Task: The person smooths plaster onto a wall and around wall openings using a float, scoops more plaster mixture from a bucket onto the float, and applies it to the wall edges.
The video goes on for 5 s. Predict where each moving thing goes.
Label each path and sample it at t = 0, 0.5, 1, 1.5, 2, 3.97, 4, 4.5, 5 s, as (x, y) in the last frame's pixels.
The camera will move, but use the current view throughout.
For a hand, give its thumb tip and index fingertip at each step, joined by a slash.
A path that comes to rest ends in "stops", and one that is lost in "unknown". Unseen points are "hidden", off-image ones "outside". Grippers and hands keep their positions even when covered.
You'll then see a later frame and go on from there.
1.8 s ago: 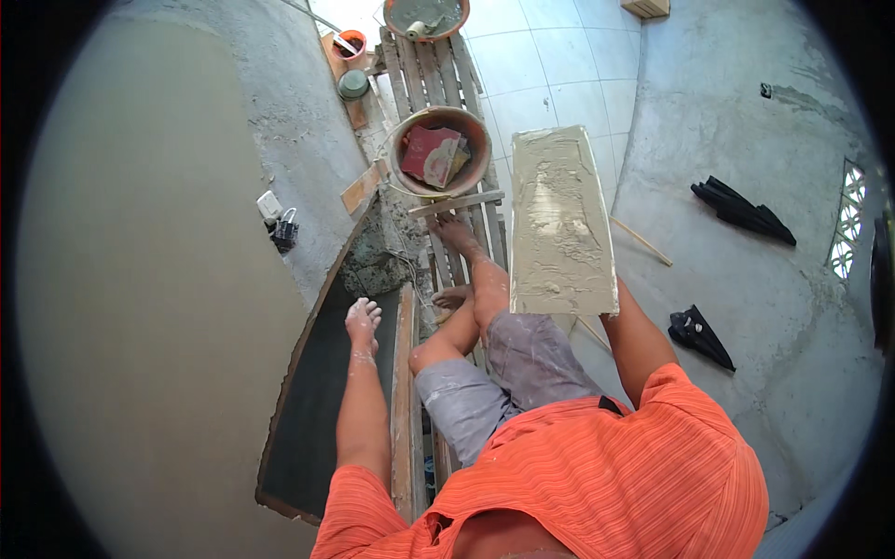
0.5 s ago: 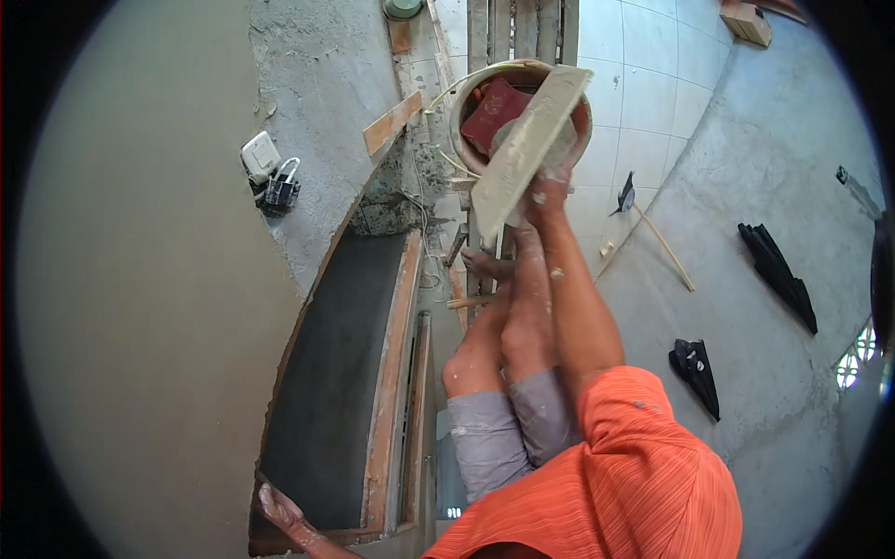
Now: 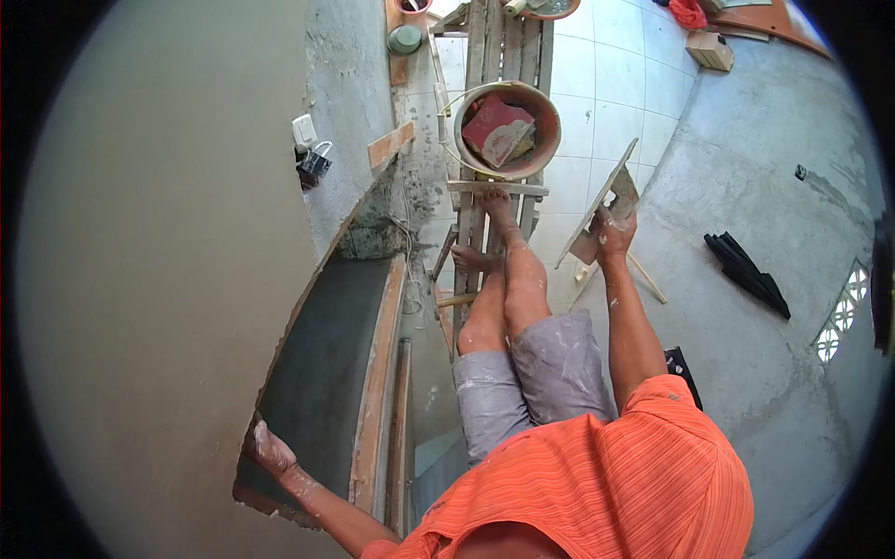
rectangular plastering float: (601, 204) (653, 201) (564, 189) (552, 189) (548, 185) hidden hidden hidden hidden
wooden-handled scooping trowel: (516, 6) (516, 6) (516, 6) (529, 1) outside (556, 8) (557, 9) outside (529, 4)
left hand: (259, 427)/(257, 417) (255, 408)/(260, 402) (451, 29)/(444, 33) outside/(505, 16) outside (498, 30)/(505, 7) (493, 29)/(502, 7) outside (437, 190)/(438, 185)
right hand: (597, 209)/(611, 201) (653, 202)/(659, 191) (566, 196)/(564, 188) (559, 197)/(548, 190) (552, 193)/(548, 185) unknown

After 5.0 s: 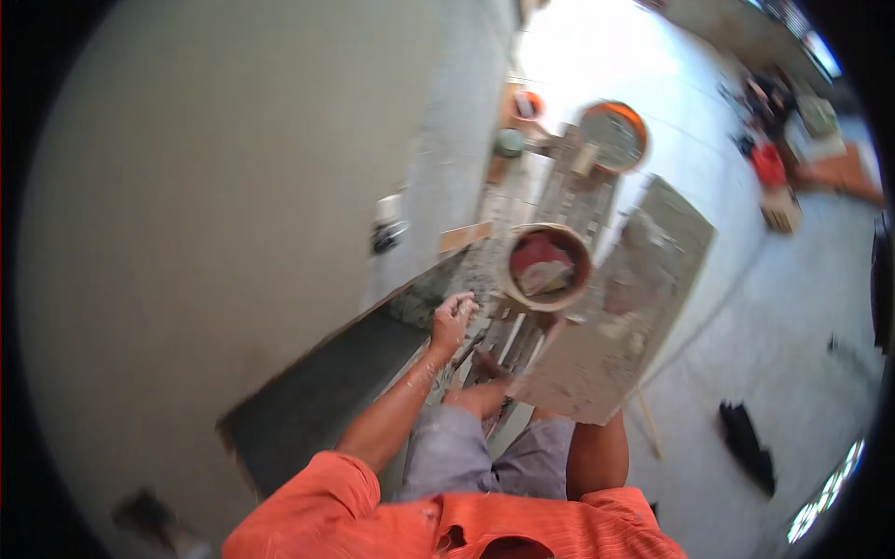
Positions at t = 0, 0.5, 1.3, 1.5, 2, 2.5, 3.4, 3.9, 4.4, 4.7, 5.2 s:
rectangular plastering float: hidden hidden hidden hidden hidden hidden hidden hidden (234, 528) outside (234, 497)
left hand: (468, 301)/(472, 297) (278, 481)/(270, 474) outside/(232, 557) (240, 557)/(234, 552) (237, 552)/(234, 548) (230, 542)/(227, 538) (205, 524)/(204, 513) (216, 516)/(210, 511) (209, 525)/(203, 517) (215, 528)/(214, 522) (208, 521)/(206, 514)

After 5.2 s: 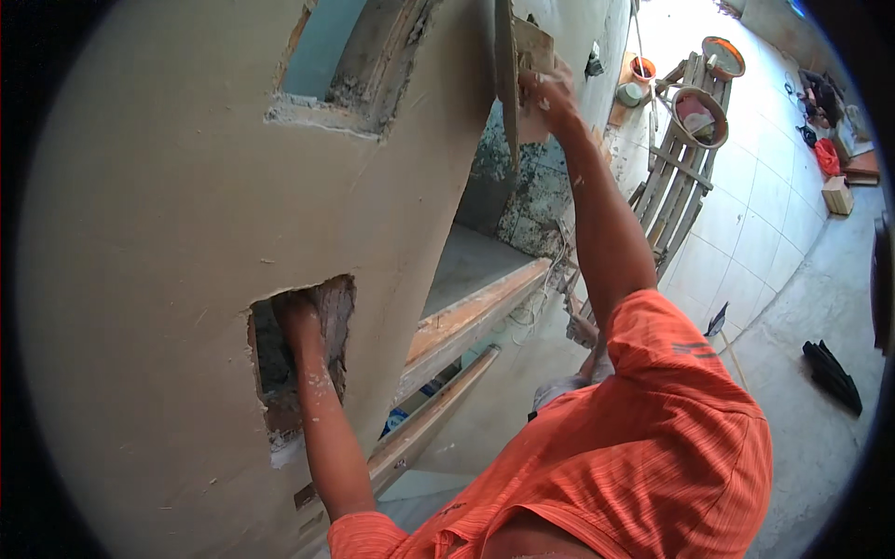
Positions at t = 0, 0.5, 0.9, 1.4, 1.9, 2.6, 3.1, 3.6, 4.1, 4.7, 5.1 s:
rectangular plastering float: (517, 77) (365, 331) (472, 253) (288, 274) (416, 236) (226, 401) (354, 234) (452, 248) (469, 107) (452, 91) (465, 203)
left hand: (295, 291)/(295, 286) (299, 282)/(297, 277) (297, 265)/(295, 263) (309, 264)/(295, 254) (308, 253)/(307, 254) (315, 251)/(306, 253) (313, 251)/(304, 248) (311, 253)/(305, 255) (313, 263)/(305, 259) (325, 260)/(317, 254) (325, 257)/(316, 244)
right hand: (517, 80)/(517, 75) (406, 344)/(402, 309) (474, 258)/(461, 248) (334, 292)/(339, 261) (413, 245)/(423, 222) (233, 444)/(196, 366) (389, 265)/(401, 235) (451, 288)/(466, 257) (465, 157)/(485, 119) (455, 151)/(471, 103) (462, 222)/(465, 198)

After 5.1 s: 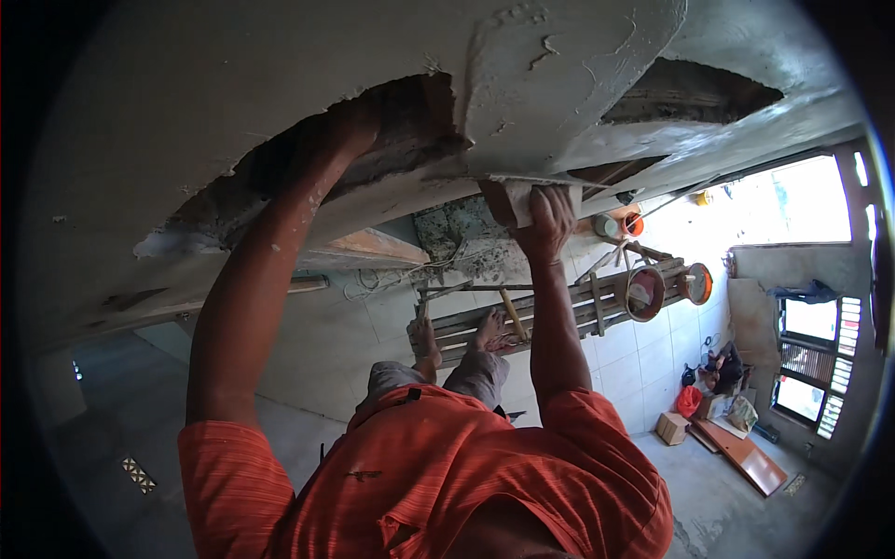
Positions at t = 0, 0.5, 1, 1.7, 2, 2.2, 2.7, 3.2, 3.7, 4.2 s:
rectangular plastering float: (529, 193) (651, 8) (823, 134) (451, 179) (494, 222) (388, 233) (550, 147) (616, 197) (603, 142) (669, 171)
left hand: (386, 94)/(383, 75) (382, 93)/(377, 77) (380, 90)/(372, 77) (348, 74)/(342, 71) (354, 67)/(347, 67) (347, 70)/(346, 73) (318, 73)/(314, 62) (305, 75)/(303, 62) (284, 88)/(282, 80) (300, 101)/(294, 91)
right hand: (509, 200)/(534, 191) (624, 50)/(680, 36) unknown

